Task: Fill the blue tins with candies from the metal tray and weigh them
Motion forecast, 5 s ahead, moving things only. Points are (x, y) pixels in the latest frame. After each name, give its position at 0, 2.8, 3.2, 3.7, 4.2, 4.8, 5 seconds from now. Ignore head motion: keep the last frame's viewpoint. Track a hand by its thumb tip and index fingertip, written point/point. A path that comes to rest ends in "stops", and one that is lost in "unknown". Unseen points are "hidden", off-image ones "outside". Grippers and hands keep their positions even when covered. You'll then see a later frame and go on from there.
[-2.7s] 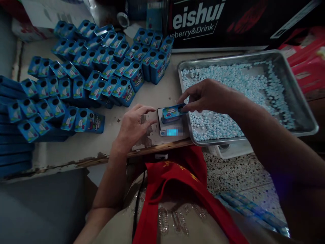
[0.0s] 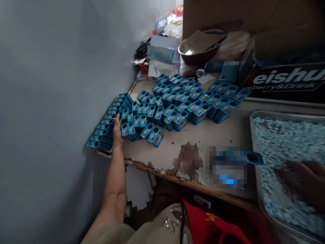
blue candy tin: (244, 159) (244, 159) (262, 150) (314, 156) (303, 145) (299, 149) (309, 156)
left hand: (114, 114)/(123, 113) (208, 153)/(208, 139) (264, 159)/(259, 143) (312, 166)/(318, 151) (303, 156)/(304, 142) (312, 162)/(303, 143) (317, 168)/(312, 149)

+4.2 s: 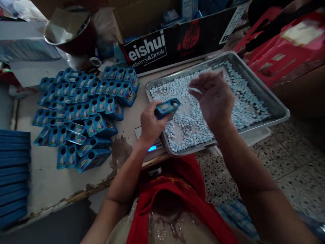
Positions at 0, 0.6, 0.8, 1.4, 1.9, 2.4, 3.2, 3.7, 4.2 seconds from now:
blue candy tin: (167, 108) (164, 113) (170, 114) (144, 126) (149, 135) stops
handful of pale blue candies: hidden hidden (201, 98) (192, 109) (187, 122) (165, 118) (154, 129) (156, 131) (152, 132)
left hand: (171, 115)/(165, 106) (170, 119)/(163, 108) (174, 120)/(167, 110) (151, 133)/(140, 124) (139, 149)/(128, 131) (130, 151)/(119, 135) (137, 150)/(129, 133) stops
right hand: (215, 71)/(197, 81) (178, 112)/(181, 114) (195, 84)/(194, 97) (182, 100)/(186, 108) (183, 121)/(182, 120) (159, 124)/(160, 122) (151, 134)/(151, 138) (155, 133)/(150, 139) (148, 136)/(148, 140)

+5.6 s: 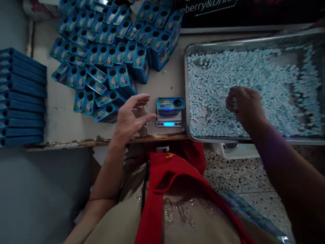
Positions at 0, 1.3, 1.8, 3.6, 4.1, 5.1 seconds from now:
blue candy tin: (170, 106) (192, 83) (168, 103) (173, 104) (194, 97) (176, 84)
handful of pale blue candies: (234, 102) (245, 89) (234, 97) hidden hidden hidden
left hand: (159, 115)/(149, 97) (197, 93)/(196, 78) (174, 108)/(167, 97) (171, 111)/(160, 93) (183, 97)/(196, 89) (181, 93)/(174, 78)
right hand: (227, 92)/(232, 97) (246, 76)/(243, 87) (226, 90)/(228, 91) (212, 91)/(210, 86) (205, 76)/(196, 90) (220, 75)/(204, 89)

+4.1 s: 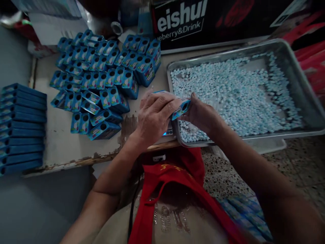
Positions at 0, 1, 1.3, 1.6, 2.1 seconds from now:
blue candy tin: (179, 108) (161, 99) (157, 117) (158, 119) (158, 119)
left hand: (169, 109)/(178, 101) (167, 106)/(159, 95) (162, 122)/(154, 109) (145, 128)/(135, 111) (132, 131)/(126, 122)
right hand: (185, 90)/(181, 102) (197, 88)/(187, 100) (211, 88)/(199, 95) (204, 110)/(205, 106) (192, 114)/(189, 111)

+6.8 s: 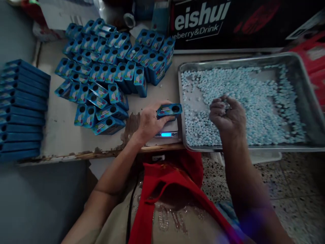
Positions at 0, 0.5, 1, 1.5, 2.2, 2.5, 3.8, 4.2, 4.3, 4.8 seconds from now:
blue candy tin: (169, 110) (205, 97) (190, 98) (164, 114) stops
handful of pale blue candies: (223, 105) (234, 86) (245, 93) (209, 115) (188, 101) (192, 104) hidden hidden hidden hidden
left hand: (173, 116)/(171, 102) (207, 105)/(210, 92) (193, 106)/(193, 91) (168, 123)/(162, 104) (142, 124)/(137, 111) (141, 123)/(136, 110) (145, 123)/(145, 114) (140, 123)/(141, 114) (143, 123)/(143, 114) (147, 121)/(145, 110)
right hand: (222, 96)/(225, 99) (261, 49)/(223, 62) (249, 79)/(245, 85) (207, 117)/(201, 120) (183, 107)/(173, 108) (187, 110)/(178, 113) (181, 141)/(180, 145) (199, 133)/(202, 116) (198, 135)/(192, 121) (203, 115)/(204, 116)

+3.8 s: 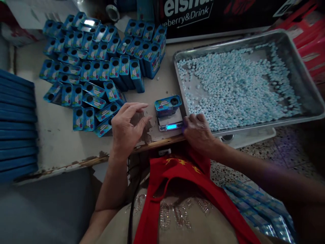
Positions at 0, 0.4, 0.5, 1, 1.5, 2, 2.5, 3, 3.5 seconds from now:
blue candy tin: (168, 105) (168, 105) (168, 105) (168, 105) (186, 89) (201, 83) (171, 105) stops
handful of pale blue candies: hidden hidden hidden (210, 104) (230, 59) (242, 60) (201, 89) hidden hidden
left hand: (150, 116)/(149, 106) (144, 117)/(144, 107) (147, 117)/(146, 107) (151, 114)/(147, 103) (187, 97)/(184, 84) (203, 92)/(199, 79) (173, 109)/(167, 98) (156, 112)/(148, 97) (171, 97)/(166, 89)
right hand: (186, 131)/(185, 135) (203, 120)/(203, 103) (202, 123)/(194, 110) (206, 100)/(206, 102) (235, 37)/(225, 52) (248, 41)/(230, 50) (192, 97)/(193, 99) (182, 98)/(182, 97) (207, 100)/(206, 98)

